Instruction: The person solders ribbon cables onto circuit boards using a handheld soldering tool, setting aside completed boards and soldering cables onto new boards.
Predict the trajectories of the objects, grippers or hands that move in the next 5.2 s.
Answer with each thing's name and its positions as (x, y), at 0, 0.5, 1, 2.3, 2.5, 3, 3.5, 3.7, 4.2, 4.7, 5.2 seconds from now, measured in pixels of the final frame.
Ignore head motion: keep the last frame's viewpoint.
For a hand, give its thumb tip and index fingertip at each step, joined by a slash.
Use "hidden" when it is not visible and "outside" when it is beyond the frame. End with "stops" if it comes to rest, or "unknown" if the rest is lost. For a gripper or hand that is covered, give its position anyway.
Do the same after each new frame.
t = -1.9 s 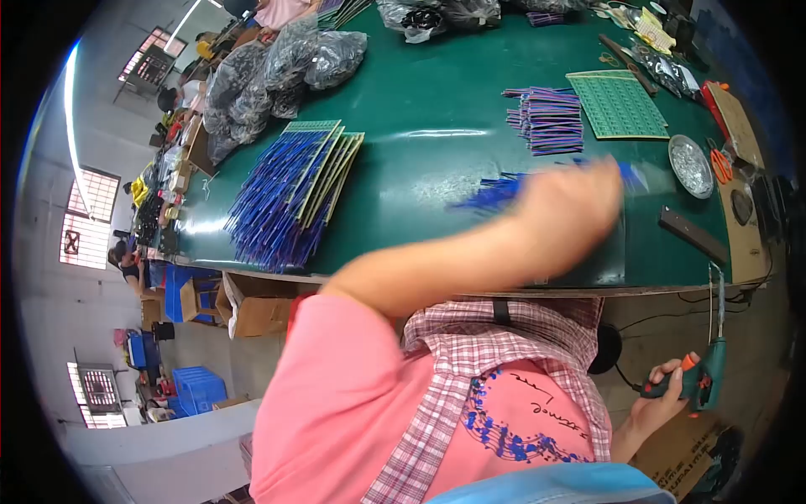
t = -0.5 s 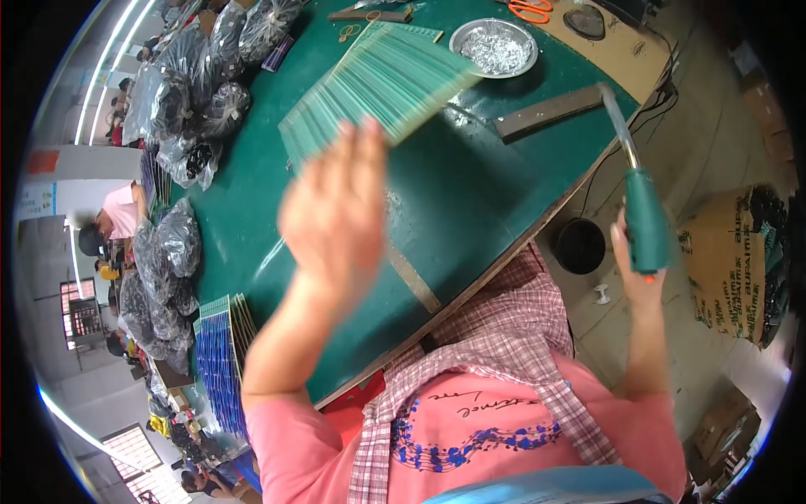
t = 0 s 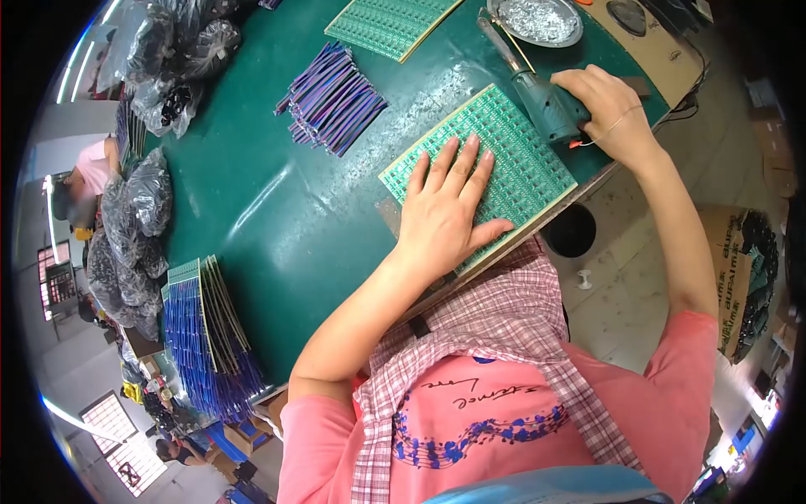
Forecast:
green soldering gun: (549, 106) (589, 157) (619, 272) (547, 269) (542, 275) (552, 285) (546, 284) (544, 282) (544, 287) (546, 289) (539, 269)
green circuit board panel: (485, 176) (477, 184) (469, 189) stops
flat metal bar: (630, 88) (586, 122) stops
left hand: (505, 224)/(486, 153) (477, 206)/(462, 159) (351, 135)/(355, 135) (376, 214)/(378, 203) stops
right hand: (586, 112)/(558, 78) (590, 153)/(578, 123) (565, 284)/(584, 249) (499, 306)/(493, 288) (491, 293)/(507, 301) (497, 300)/(514, 303) (495, 298)/(508, 303) (495, 297)/(508, 303) (494, 299)/(512, 304) (491, 301)/(513, 309) (478, 291)/(499, 299)

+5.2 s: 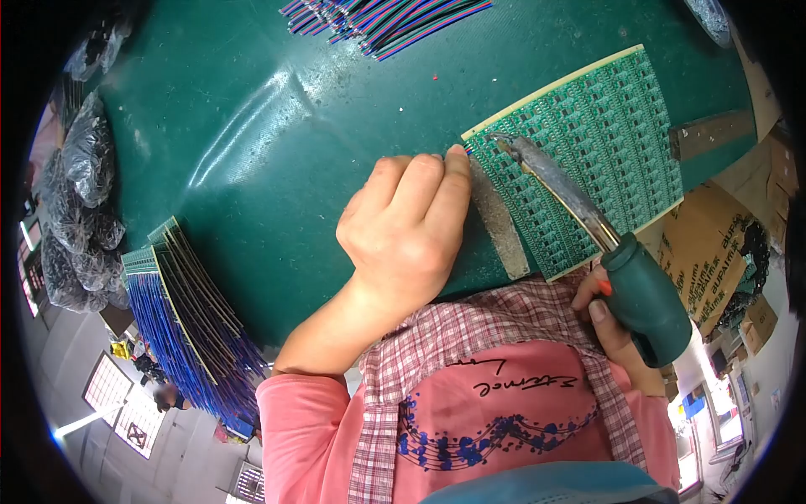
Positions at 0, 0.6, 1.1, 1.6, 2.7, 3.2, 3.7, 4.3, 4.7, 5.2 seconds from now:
green soldering gun: (644, 292) (671, 276) (644, 283) (625, 295) (627, 303) (637, 300) (652, 288) (636, 298) (626, 300) (622, 300)
multicolored ribbon cable: (467, 149) (453, 162) (439, 175) stops
left hand: (442, 170)/(456, 156) (450, 35)/(453, 30) (433, 155)/(438, 148) (441, 183)/(465, 164) (443, 180)/(462, 164) (447, 181)/(463, 164) (441, 17)/outside (452, 176)/(466, 165) (453, 192)/(471, 176) (458, 189)/(474, 174)
right hand: (580, 306)/(581, 299) (609, 293)/(616, 248) (584, 297)/(583, 271) (570, 302)/(575, 296) (572, 304)/(579, 301) (580, 310)/(578, 304) (596, 299)/(590, 292) (583, 312)/(582, 305) (573, 308)/(578, 304) (571, 305)/(577, 300)

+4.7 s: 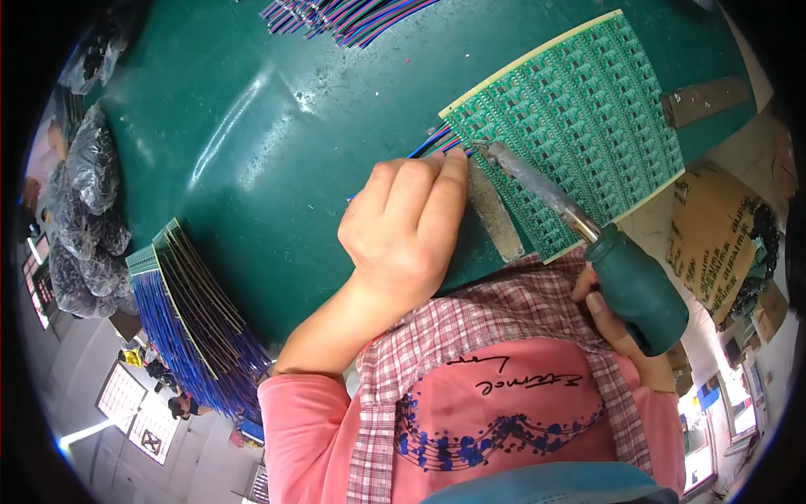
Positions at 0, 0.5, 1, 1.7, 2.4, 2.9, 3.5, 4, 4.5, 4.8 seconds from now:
green soldering gun: (632, 282) (627, 283) (640, 289) (628, 287) (630, 294) (634, 296) (642, 292) (669, 269) (656, 282) (635, 292)
left hand: (439, 175)/(454, 155) (444, 171)/(457, 153) (443, 175)/(458, 157) (444, 171)/(459, 155) (445, 175)/(458, 157) (442, 177)/(457, 156) (447, 177)/(458, 161) (423, 16)/outside (412, 120)/(413, 108) (444, 183)/(461, 168)
right hand: (576, 292)/(581, 289) (573, 289)/(581, 285) (578, 294)/(585, 288) (575, 293)/(581, 285) (579, 297)/(583, 293) (578, 298)/(584, 294) (579, 302)/(584, 282) (605, 285)/(600, 273) (595, 297)/(592, 266) (575, 300)/(583, 292)

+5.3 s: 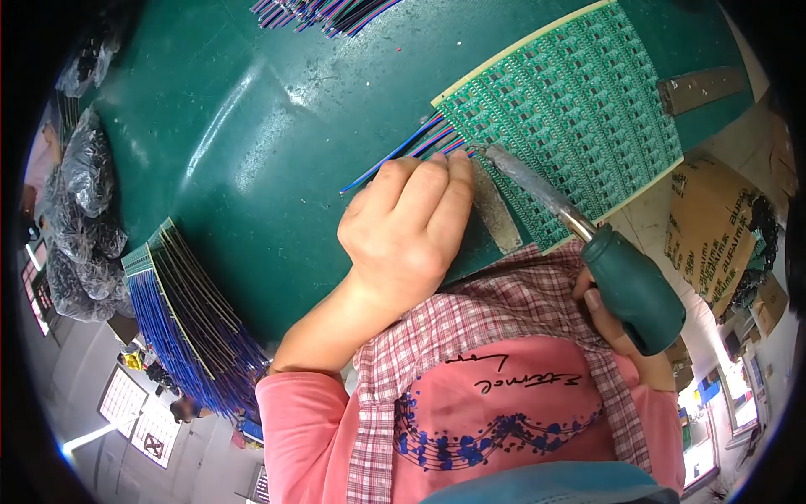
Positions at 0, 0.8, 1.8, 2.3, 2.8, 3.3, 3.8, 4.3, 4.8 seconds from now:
green soldering gun: (630, 282) (635, 287) (640, 292) (632, 291) (636, 279) (658, 272) (662, 269) (669, 272) (644, 274)
multicolored ribbon cable: hidden hidden hidden hidden hidden hidden (429, 28) (448, 35) (471, 161)
right hand: (575, 289)/(582, 288) (580, 290)/(584, 286) (572, 309)/(578, 278) (578, 300)/(582, 284) (579, 291)/(580, 275) (599, 286)/(597, 275) (599, 286)/(599, 252) (606, 290)/(617, 237) (580, 298)/(583, 275)

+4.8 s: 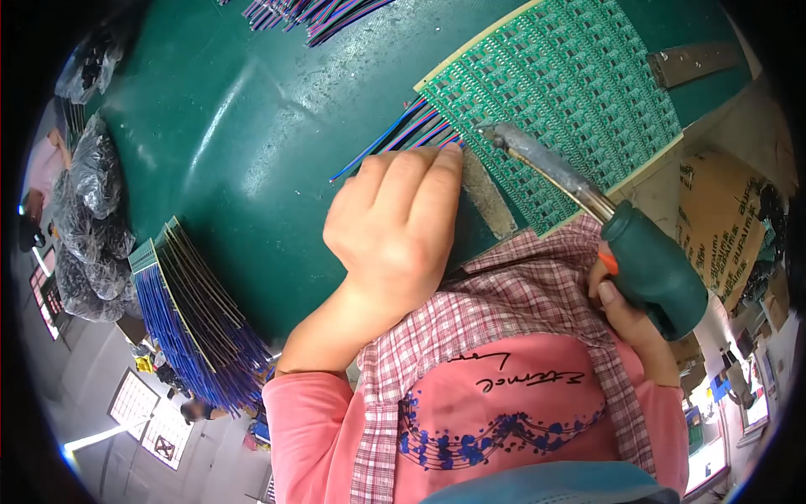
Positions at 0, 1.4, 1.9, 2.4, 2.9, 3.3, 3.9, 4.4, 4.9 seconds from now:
green soldering gun: (651, 262) (638, 280) (635, 282) (640, 278) (642, 278) (633, 279) (647, 270) (664, 265) (646, 279)
left hand: (432, 166)/(450, 151) (444, 173)/(456, 153) (445, 177)/(457, 152) (443, 168)/(459, 154) (446, 170)/(456, 156) (447, 167)/(463, 152) (444, 163)/(459, 139) outside (450, 179)/(467, 165)
right hand: (585, 288)/(587, 264) (577, 300)/(592, 260) (576, 302)/(586, 263) (583, 303)/(587, 272) (581, 302)/(587, 275) (581, 299)/(589, 259) (588, 288)/(586, 264) (601, 286)/(601, 275) (584, 299)/(592, 271)

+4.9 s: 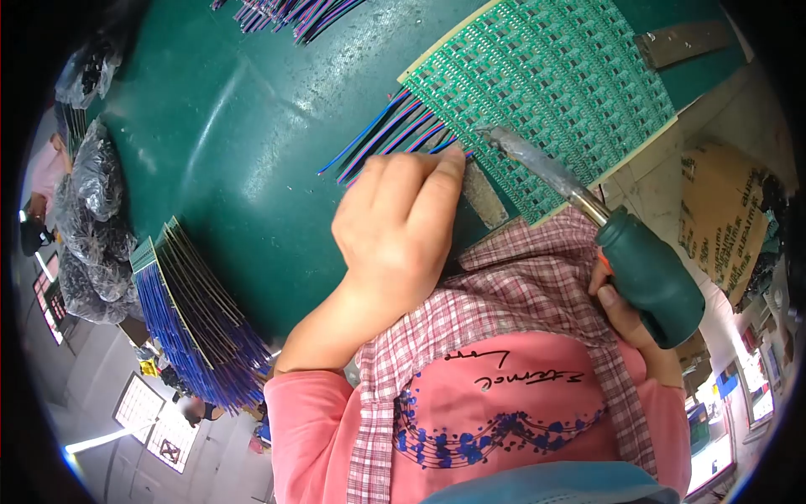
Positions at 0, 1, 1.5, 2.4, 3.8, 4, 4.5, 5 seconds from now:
green soldering gun: (647, 270) (636, 271) (644, 276) (655, 253) (648, 256) (640, 271) (634, 275) (635, 275)
multicolored ribbon cable: (467, 156) (462, 147) (462, 146) (447, 147) stops
left hand: (439, 170)/(454, 154) (443, 177)/(450, 149) (443, 176)/(449, 152) (409, 89)/(404, 68) (438, 169)/(447, 153) (440, 178)/(454, 153) stops
right hand: (583, 292)/(592, 263) (581, 295)/(588, 261) (580, 299)/(591, 262) (595, 278)/(592, 261) (586, 283)/(593, 234) (583, 286)/(590, 261) (584, 283)/(592, 284) (581, 297)/(588, 263)

